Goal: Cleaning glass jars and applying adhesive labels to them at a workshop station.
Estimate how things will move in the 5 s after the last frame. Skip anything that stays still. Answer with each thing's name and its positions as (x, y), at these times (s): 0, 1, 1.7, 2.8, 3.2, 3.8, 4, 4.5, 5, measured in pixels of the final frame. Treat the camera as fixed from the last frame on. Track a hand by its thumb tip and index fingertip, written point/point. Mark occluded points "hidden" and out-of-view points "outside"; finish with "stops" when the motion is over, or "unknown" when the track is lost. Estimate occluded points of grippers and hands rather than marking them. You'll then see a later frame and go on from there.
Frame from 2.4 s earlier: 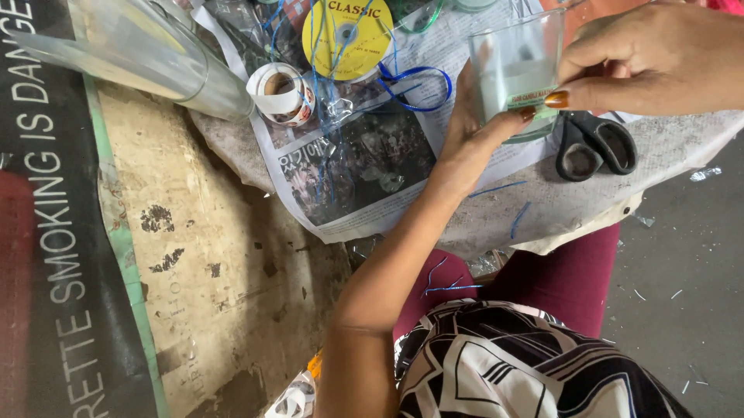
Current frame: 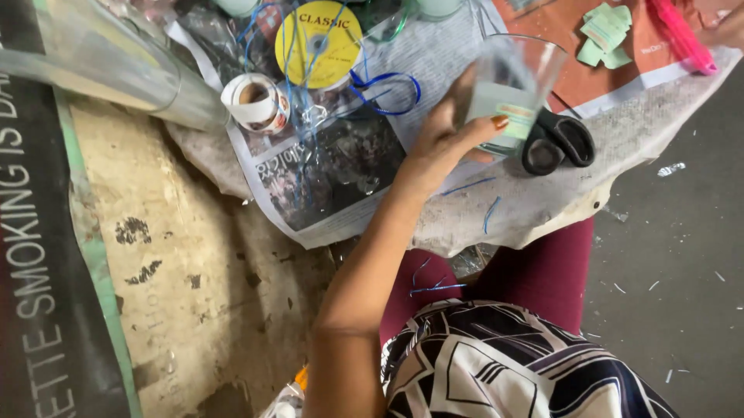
glass candle jar: (511, 95) (546, 127) (519, 64) stops
green paper label: (514, 121) (527, 133) (516, 105) hidden hidden hidden hidden hidden hidden
left hand: (496, 119)/(480, 57) (488, 122)/(510, 119) (504, 128)/(460, 37) (292, 216)/(275, 189) (331, 175)/(317, 152) (227, 180)/(232, 170) (227, 191)/(225, 178) (227, 196)/(201, 168) (221, 206)/(202, 185)

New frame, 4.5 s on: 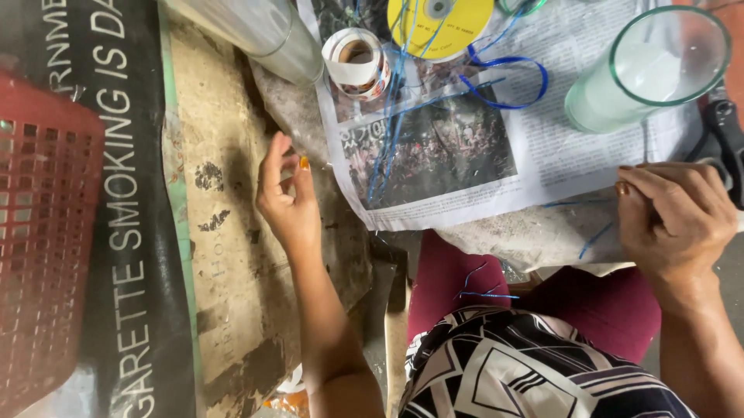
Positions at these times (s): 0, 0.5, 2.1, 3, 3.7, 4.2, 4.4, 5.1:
roll of stickers: (356, 63) (356, 63) (356, 63) (356, 63) (351, 48) stops
left hand: (297, 169)/(278, 136) (291, 180)/(277, 156) (339, 111)/(341, 84) (343, 113)/(351, 87) (342, 91)/(346, 91) (353, 86)/(356, 79) (357, 88)/(357, 80) (343, 94)/(350, 95)
right hand: (635, 173)/(622, 174) (629, 172)/(618, 171) (488, 216)/(495, 218) unknown

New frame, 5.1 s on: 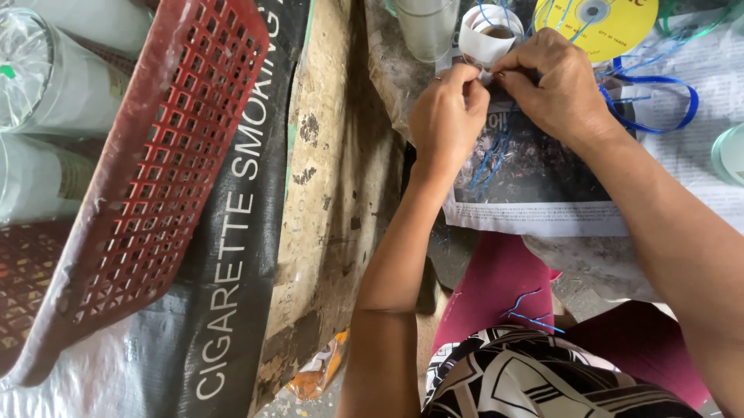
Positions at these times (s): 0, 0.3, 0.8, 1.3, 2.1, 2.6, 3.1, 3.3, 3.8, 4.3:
glass candle jar: (730, 153) (730, 153) (730, 153) (730, 153) (733, 119) (742, 130) outside outside outside outside
round picture sticker: (485, 77) (454, 74) (522, 89) (637, 115) outside outside outside outside outside hidden
left hand: (470, 82)/(477, 85) (443, 83)/(448, 79) (489, 97)/(497, 87) (617, 145)/(643, 118) outside outside outside outside outside outside
right hand: (507, 74)/(495, 69) (506, 76)/(497, 69) (540, 71)/(532, 93) (648, 128)/(652, 131) outside outside outside outside outside outside

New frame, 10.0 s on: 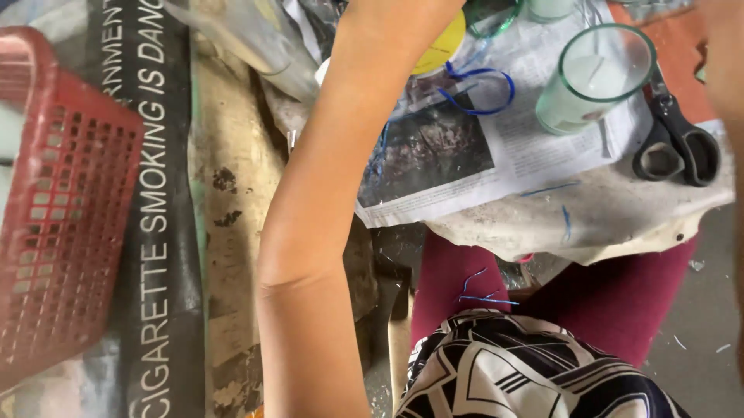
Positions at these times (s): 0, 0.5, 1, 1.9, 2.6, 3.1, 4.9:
glass candle jar: (593, 79) (593, 79) (593, 79) hidden (573, 129) (574, 129) (579, 118)
round picture sticker: (593, 115) (593, 115) (593, 115) hidden (573, 122) (555, 120) (563, 109)
clear plastic wrapping sheet: hidden hidden hidden (487, 123) (502, 141) (531, 133) (541, 120)
right hand: (661, 62)/(679, 35) (567, 110)/(621, 59) (460, 302)/(442, 290) unknown

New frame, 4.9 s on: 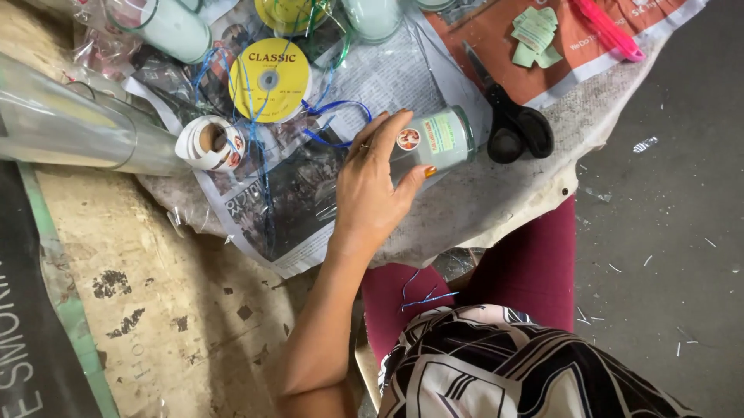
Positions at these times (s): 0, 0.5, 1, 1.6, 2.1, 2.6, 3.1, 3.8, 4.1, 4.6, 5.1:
glass candle jar: (424, 144) (428, 139) (427, 139) (420, 140) (424, 144) (423, 178) (425, 179) (420, 182) (414, 177) (428, 173) (447, 150)
round picture sticker: (408, 139) (408, 136) (402, 129) (399, 128) (398, 133) (402, 163) (402, 163) (398, 167) hidden hidden hidden
green paper label: (438, 135) (437, 130) (434, 123) (431, 120) (433, 127) (439, 160) (438, 161) (433, 162) (429, 158) hidden hidden
clear plastic wrapping sheet: (389, 157) (389, 157) (389, 157) (389, 157) (397, 141) (397, 160) (403, 152) (397, 158) (394, 172) (394, 175) (399, 164)
left hand: (429, 166)/(407, 112) (431, 160)/(414, 115) (413, 152)/(413, 117) (415, 150)/(412, 115) (423, 157)/(406, 124) (407, 120)/(407, 92) (415, 107)/(411, 96) (423, 92)/(413, 98) (418, 88)/(430, 99) (437, 147)/(433, 116) (421, 137)/(433, 136)

